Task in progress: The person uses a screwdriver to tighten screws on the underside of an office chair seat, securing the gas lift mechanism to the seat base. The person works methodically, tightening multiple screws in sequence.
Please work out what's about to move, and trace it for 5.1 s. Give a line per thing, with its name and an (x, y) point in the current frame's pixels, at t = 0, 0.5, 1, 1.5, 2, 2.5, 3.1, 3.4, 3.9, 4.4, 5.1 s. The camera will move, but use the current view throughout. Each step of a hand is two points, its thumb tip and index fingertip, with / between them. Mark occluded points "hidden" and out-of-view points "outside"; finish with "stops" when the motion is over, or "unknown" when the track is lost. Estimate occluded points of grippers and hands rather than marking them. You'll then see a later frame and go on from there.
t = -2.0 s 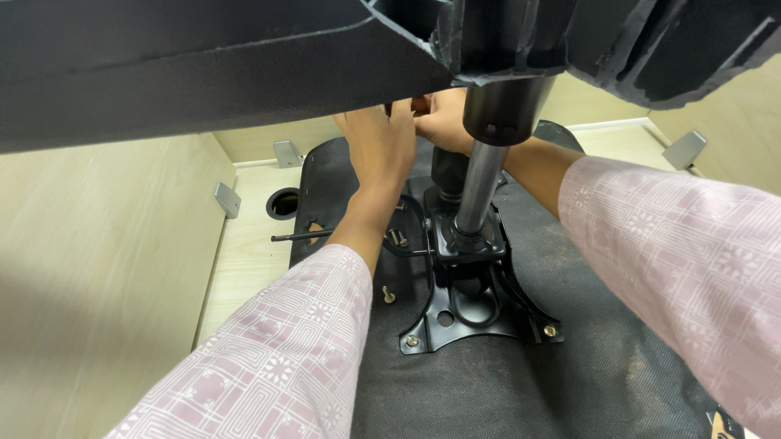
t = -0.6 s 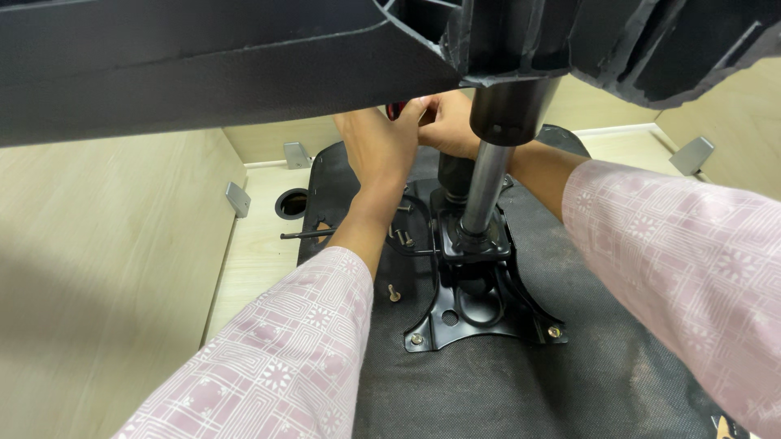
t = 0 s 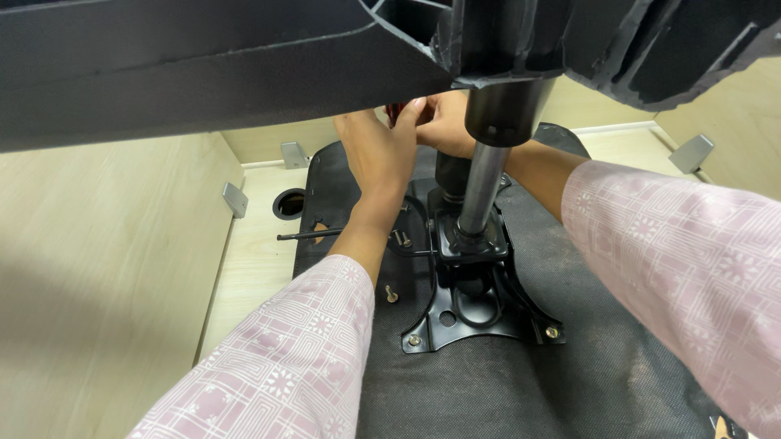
left hand: (419, 99)/(390, 91) (423, 103)/(395, 101) (424, 106)/(393, 98) (403, 103)/(383, 91) (408, 112)/(395, 106) (419, 109)/(393, 107) (410, 101)/(383, 91) (417, 100)/(384, 90) (407, 93)/(398, 98) (411, 89)/(404, 108) (407, 99)/(402, 115)
right hand: (400, 136)/(412, 128) (397, 138)/(407, 138) (399, 149)/(410, 139) (397, 143)/(392, 119) (392, 140)/(389, 123) (397, 142)/(390, 126) (396, 141)/(390, 125) (399, 140)/(400, 130) (396, 134)/(397, 131) (400, 128)/(394, 120) (399, 135)/(391, 122)

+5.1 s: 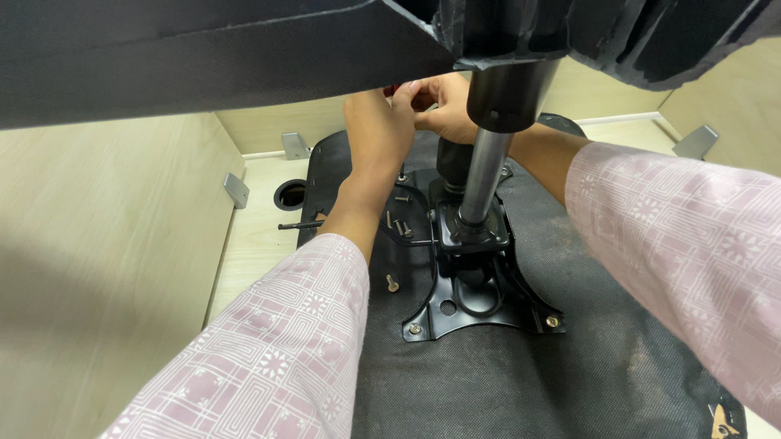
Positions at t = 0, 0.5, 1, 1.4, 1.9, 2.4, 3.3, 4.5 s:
red and black screwdriver: (395, 96) (397, 99) (402, 103) (407, 107) (405, 121) (413, 109) (392, 123) (617, 129)
left hand: (407, 85)/(402, 102) (414, 81)/(396, 97) (430, 113)/(377, 89) (433, 168)/(385, 141) (380, 255)/(348, 218) (340, 283)/(346, 264) (389, 248)/(370, 237) (624, 254)/(602, 240)
right hand: (399, 122)/(390, 109) (397, 121)/(395, 113) (393, 125)/(390, 103) (393, 125)/(406, 98) (401, 106)/(395, 103) (401, 119)/(428, 88) (381, 136)/(388, 108) (635, 100)/(626, 118)

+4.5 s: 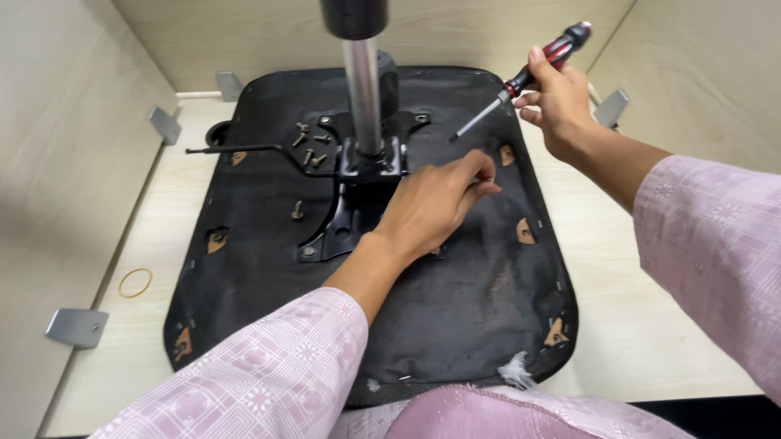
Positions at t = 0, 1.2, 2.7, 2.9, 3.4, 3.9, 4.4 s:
red and black screwdriver: (522, 80) (518, 158) (506, 64) (500, 79) (501, 53) (464, 38) (460, 51)
left hand: (492, 187)/(479, 176) (425, 108)/(429, 111) (430, 118)/(435, 98) (427, 126)/(428, 103) (430, 125)/(434, 102) (449, 157)/(442, 142) (450, 155)/(445, 155)
right hand: (536, 51)/(531, 69) (498, 130)/(498, 149) (503, 53)/(505, 38) (495, 70)/(494, 53) (496, 34)/(503, 10) (459, 36)/outside (451, 54)/(468, 11)

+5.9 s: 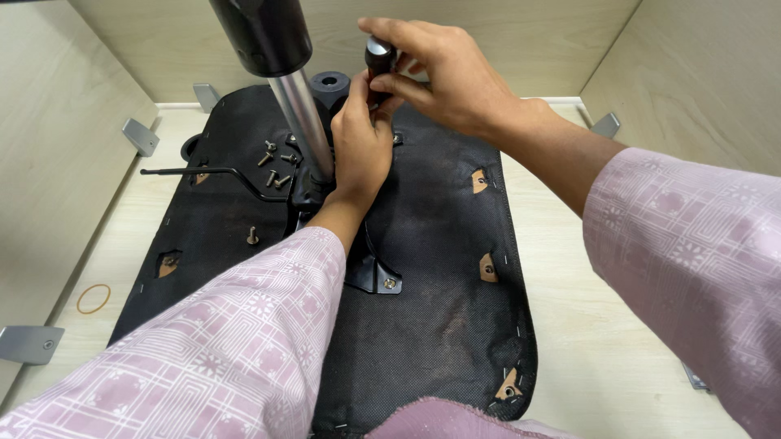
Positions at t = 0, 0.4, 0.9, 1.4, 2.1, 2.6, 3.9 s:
red and black screwdriver: (381, 88) (389, 95) (380, 92) (384, 92) (396, 79) (375, 81) (370, 94)
left hand: (393, 95)/(383, 72) (405, 98)/(392, 75) (396, 96)/(381, 75) (398, 99)/(380, 69) (392, 94)/(382, 74) (389, 91)/(375, 64) (383, 100)/(359, 61)
right hand: (378, 82)/(361, 24) (383, 84)/(372, 45) (376, 78)/(370, 48) (376, 95)/(375, 53) (398, 50)/(398, 35) (376, 73)/(365, 45) (380, 100)/(378, 67)

